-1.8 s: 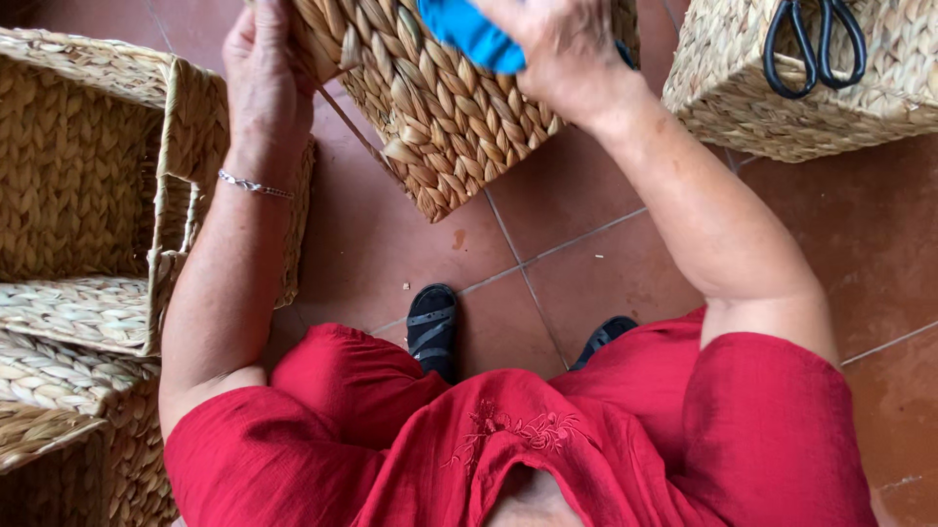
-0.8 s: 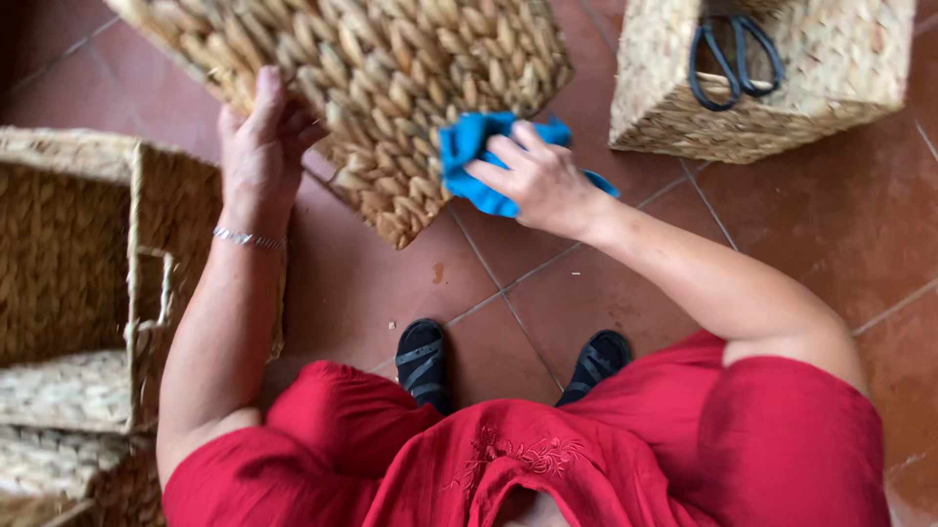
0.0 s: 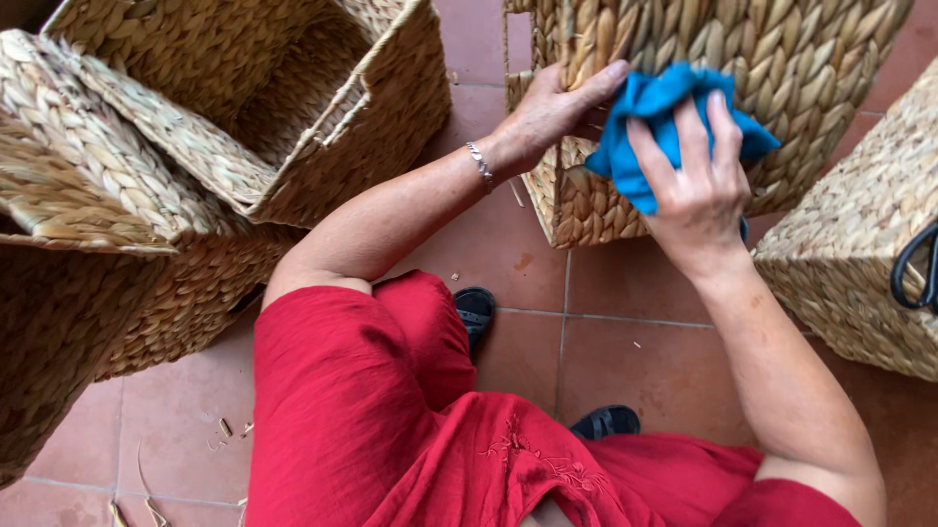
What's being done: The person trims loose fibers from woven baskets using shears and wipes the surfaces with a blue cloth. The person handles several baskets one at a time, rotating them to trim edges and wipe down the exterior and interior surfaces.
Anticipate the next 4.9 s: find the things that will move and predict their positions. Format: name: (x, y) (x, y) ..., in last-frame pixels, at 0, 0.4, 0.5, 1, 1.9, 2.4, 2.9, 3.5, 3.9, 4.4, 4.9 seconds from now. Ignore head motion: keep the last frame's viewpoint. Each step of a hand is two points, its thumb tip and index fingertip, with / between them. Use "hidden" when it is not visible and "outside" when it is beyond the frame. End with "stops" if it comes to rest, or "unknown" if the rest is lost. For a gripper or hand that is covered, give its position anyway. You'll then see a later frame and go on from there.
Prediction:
blue cloth: (674, 132) (636, 244) (608, 255) (609, 244) (844, 61) outside (836, 65) (722, 48) (733, 36) outside outside
large woven basket: (689, 88) (680, 80) (685, 84) (616, 49) outside outside outside outside outside outside outside
left hand: (615, 71)/(619, 90) (625, 22)/(609, 58) (625, 1)/(605, 39) outside (570, 2)/(591, 12) outside outside outside (435, 42)/(432, 40) (511, 96)/(513, 105) (496, 25)/outside
right hand: (647, 157)/(631, 121) (627, 260)/(601, 241) (628, 274)/(601, 248) (635, 263)/(620, 226) (850, 90)/(859, 33) outside (790, 73)/(771, 34) (725, 47)/(725, 10) (731, 10)/(716, 5) outside outside

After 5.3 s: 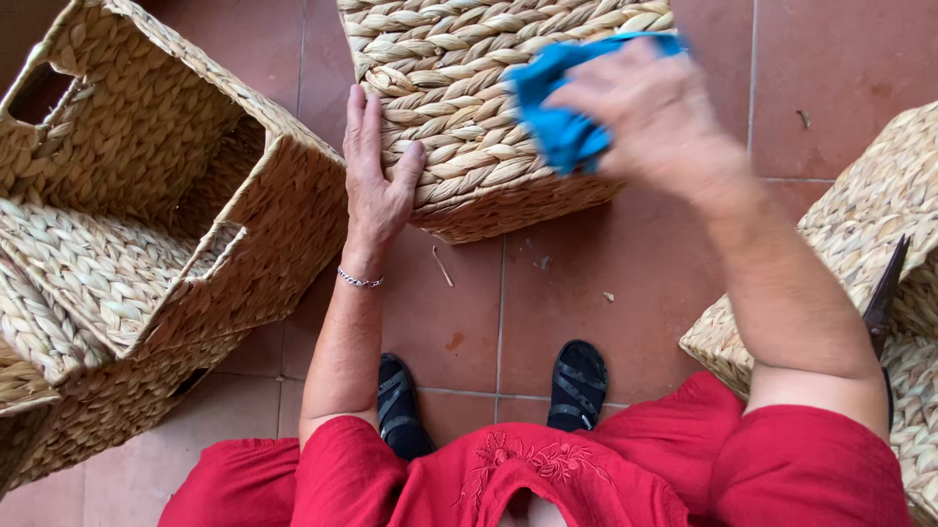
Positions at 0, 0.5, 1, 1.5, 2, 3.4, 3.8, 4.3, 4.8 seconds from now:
blue cloth: (564, 102) (662, 62) (664, 63) (661, 56) (566, 41) (763, 65) (709, 125) (598, 87) (504, 54)
large woven basket: (498, 110) (503, 100) (500, 99) (495, 100) (484, 104) (519, 100) (516, 112) (453, 64) (371, 62)
left hand: (416, 149)/(374, 94) (507, 48)/(507, 39) (511, 49)/(507, 43) (521, 51)/(507, 51) (406, 109)/(351, 57) (403, 145)/(366, 112) (419, 177)/(389, 121) (355, 89)/(307, 49) (325, 76)/(287, 64)
right hand: (600, 139)/(560, 104) (672, 65)/(684, 7) (670, 68)/(688, 8) (671, 72)/(693, 11) (579, 76)/outside (761, 31)/(776, 15) (706, 90)/(702, 61) unknown

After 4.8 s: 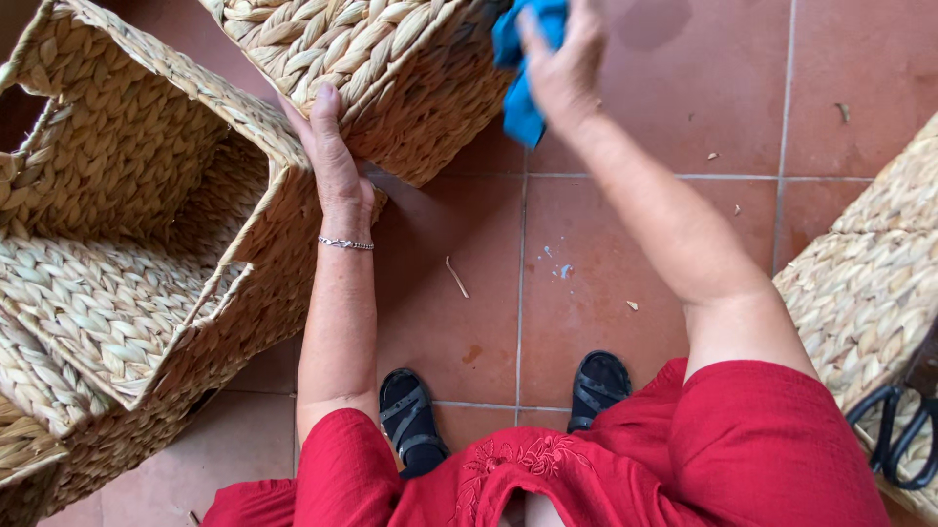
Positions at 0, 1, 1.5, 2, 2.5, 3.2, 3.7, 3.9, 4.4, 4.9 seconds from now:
blue cloth: (525, 62) (528, 233) (624, 290) (753, 347) (703, 351) (560, 333) (539, 306) (539, 301) (558, 286) (562, 288)
black metal shears: (901, 425) (901, 425) (907, 384) outside outside (853, 417) (744, 351) (727, 354) (713, 357) outside
large woven basket: (374, 66) (538, 191) stops
medium woven basket: (872, 344) (872, 344) (872, 344) (833, 338) (788, 348) (640, 268) (635, 221) (640, 229) (654, 237) (662, 242)
left hand: (328, 95)/(283, 75) (527, 234)/(515, 160) (629, 275)/(645, 248) (870, 343)/(785, 303) (784, 336)/(792, 305) (608, 287)/(626, 252) (571, 242)/(573, 199) (577, 238)/(573, 186) (609, 237)/(613, 176) (615, 278)/(604, 181)
right hand: (526, 16)/(547, 2) (714, 266)/(712, 227) (868, 416)/(921, 395) outside outside (819, 427)/(836, 413) (737, 363)/(738, 336) (718, 352)/(709, 333) (728, 355)/(696, 345) (862, 432)/(930, 405)

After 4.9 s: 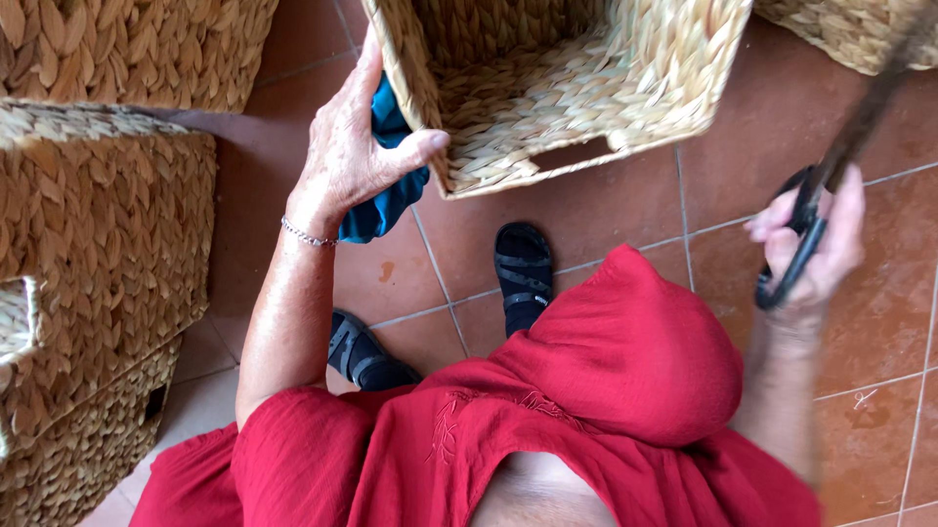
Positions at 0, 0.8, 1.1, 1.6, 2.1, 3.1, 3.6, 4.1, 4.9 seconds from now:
blue cloth: (387, 176) (399, 205) (400, 203) (402, 206) (403, 209) (403, 217) (409, 225) (416, 232) (415, 233)
black metal shears: (824, 183) (587, 136) (587, 140) (583, 138) (576, 146) (611, 118) (662, 146) (638, 144) (641, 143)
medium woven basket: (550, 73) (553, 91) (553, 89) (553, 93) (556, 95) (554, 93) (548, 88) (552, 96) (545, 90)
left hand: (444, 141)/(378, 16) (458, 189)/(388, 65) (459, 188)/(386, 63) (459, 191)/(391, 69) (458, 191)/(391, 68) (457, 193)/(395, 72) (464, 201)/(397, 80) (471, 213)/(411, 100) (470, 207)/(404, 91)
right hand: (744, 220)/(815, 163) (592, 177)/(620, 114) (603, 173)/(619, 129) (582, 183)/(615, 115) (589, 176)/(612, 138) (601, 160)/(647, 98) (638, 186)/(716, 152) (612, 174)/(683, 158) (632, 167)/(677, 147)

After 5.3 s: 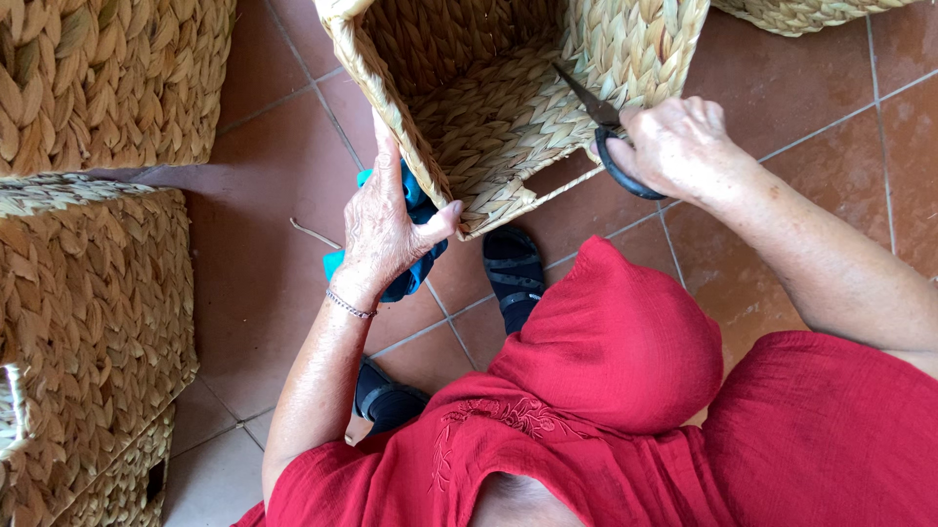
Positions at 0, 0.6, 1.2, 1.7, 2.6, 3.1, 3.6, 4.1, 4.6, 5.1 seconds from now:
blue cloth: (410, 246) (375, 211) (327, 222) (312, 250) (344, 273) (74, 367) outside outside (285, 203) (438, 193)
black metal shears: (610, 124) (746, 46) (661, 10) (636, 62) (683, 101) outside outside outside outside (715, 36)
medium woven basket: (513, 88) (480, 29) (439, 41) (433, 59) (494, 48) outside outside outside stops
small woven basket: (803, 13) (803, 13) (803, 13) (803, 13) (803, 13) (803, 13) (803, 13) (803, 13) outside outside
left hand: (459, 211)/(376, 108) (409, 143)/(329, 26) (346, 148)/(294, 60) (323, 176)/(282, 101) (362, 189)/(360, 148) (60, 149)/outside outside outside (217, 122)/(205, 107) (454, 118)/(446, 102)
right hand: (609, 144)/(639, 135) (714, 75)/(755, 26) (632, 49)/outside (601, 97)/(633, 18) (653, 128)/(686, 75) outside outside outside outside (675, 73)/(744, 18)

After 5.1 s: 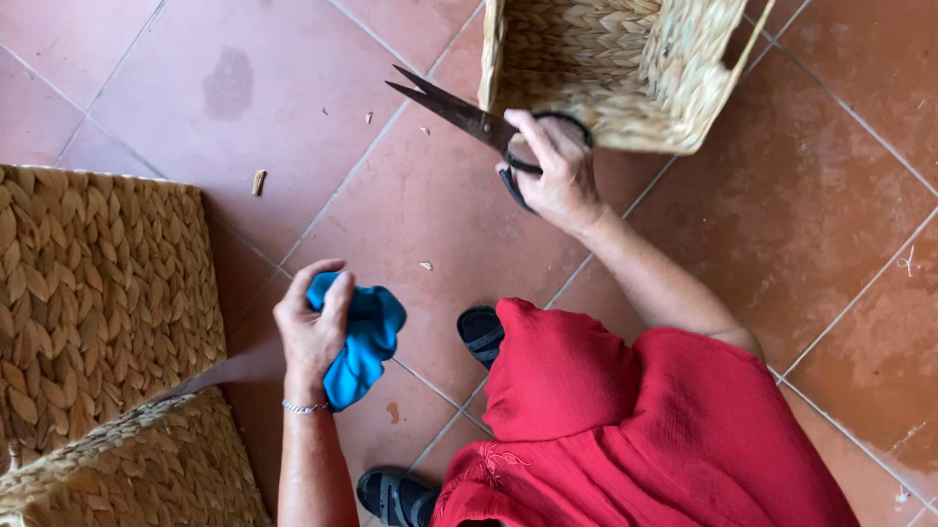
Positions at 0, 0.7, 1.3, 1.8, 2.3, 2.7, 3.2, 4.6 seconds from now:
blue cloth: (359, 337) (483, 293) (482, 251) (193, 274) (224, 338) (370, 266) hidden (202, 104)
black metal shears: (501, 135) (621, 259) (707, 184) (543, 161) (515, 196) (489, 218) stops
small woven basket: (616, 66) (608, 115) (567, 110) (276, 159) (276, 184) (276, 184) (319, 143) (305, 132)
left hand: (346, 278)/(340, 267) (490, 231)/(458, 196) (449, 160)/(464, 154) (107, 201)/(130, 193) (134, 288)/(141, 272) (320, 270)/(305, 232) (240, 236)/(253, 210) (243, 238)/(279, 201)
right hand: (504, 162)/(513, 113) (598, 282)/(592, 226) (678, 199)/(689, 175) (519, 198)/(532, 167) (526, 224)/(522, 198) (400, 279)/(373, 196) unknown

